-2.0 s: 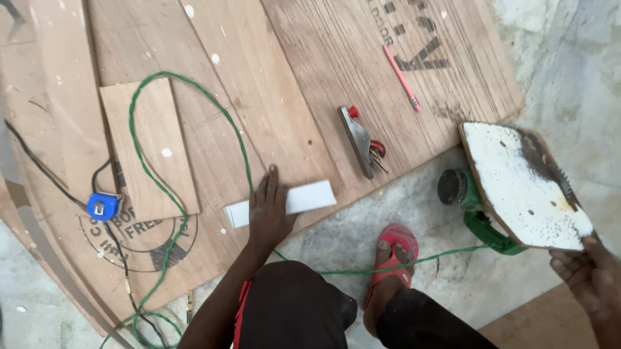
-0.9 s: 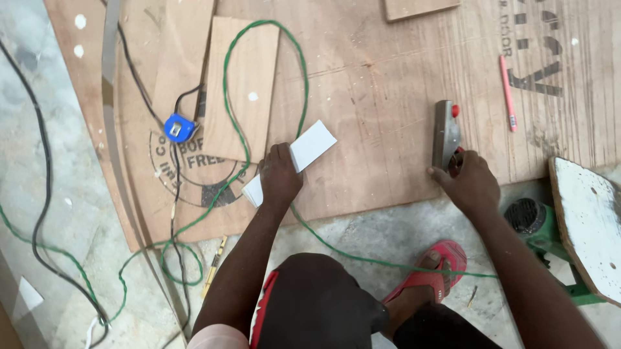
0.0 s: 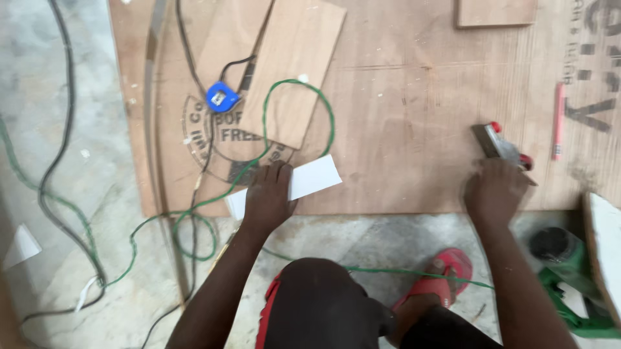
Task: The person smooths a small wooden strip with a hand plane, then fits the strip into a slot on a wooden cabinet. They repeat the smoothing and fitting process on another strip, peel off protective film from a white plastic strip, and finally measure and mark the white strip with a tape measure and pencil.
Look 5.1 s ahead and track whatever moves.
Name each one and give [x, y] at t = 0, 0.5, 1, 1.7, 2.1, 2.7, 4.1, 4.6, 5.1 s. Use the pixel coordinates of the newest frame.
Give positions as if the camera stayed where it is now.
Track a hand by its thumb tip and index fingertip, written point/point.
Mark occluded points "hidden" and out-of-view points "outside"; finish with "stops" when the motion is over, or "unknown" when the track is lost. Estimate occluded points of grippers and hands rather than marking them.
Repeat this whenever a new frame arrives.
white plastic strip: [286, 186] [190, 248] [212, 85] [218, 92] [370, 136] [420, 173] [386, 138] stops
blue tape measure: [221, 97] [221, 97] [229, 94] [240, 90] [386, 152] [437, 179] [415, 203] [367, 191] [373, 136]
pink pen: [559, 121] [559, 121] [546, 109] [478, 144] [485, 141] stops
green twisted power cord: [294, 81] [253, 126] [245, 112] stops
short plywood board: [292, 73] [292, 73] [292, 73] [292, 73] [292, 73] [294, 68] [321, 99] stops
left hand: [286, 198]/[279, 172] [209, 247]/[184, 226] [229, 87]/[199, 61] [245, 96]/[210, 77] [387, 155]/[371, 123] [321, 106]/[284, 63] [384, 190]/[399, 154] [381, 199]/[376, 175] [373, 138]/[371, 134]
right hand: [473, 175]/[480, 167] [556, 148]/[557, 139] [531, 139]/[539, 142] [474, 166]/[475, 164] [409, 161]/[412, 144] [440, 170]/[439, 164] [424, 196]/[427, 184] [400, 191]/[403, 189] [468, 133]/[475, 128]

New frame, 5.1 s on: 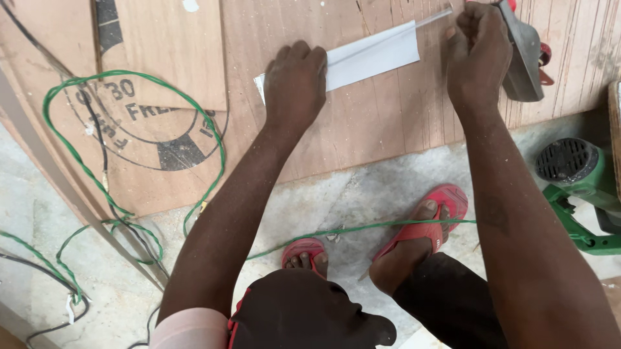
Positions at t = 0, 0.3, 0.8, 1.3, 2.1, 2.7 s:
blue tape measure: [325, 62] [329, 53] [333, 50] [337, 47] [340, 45] hidden
pink pen: [481, 37] [481, 37] [477, 33] [452, 55] [434, 40] [413, 41]
left hand: [324, 66]/[320, 62] [318, 56]/[322, 46] stops
right hand: [456, 29]/[466, 18] [474, 46]/[476, 36] [484, 51]/[490, 37] [445, 52]/[445, 41] [400, 39]/[393, 42] [380, 43]/[379, 50]

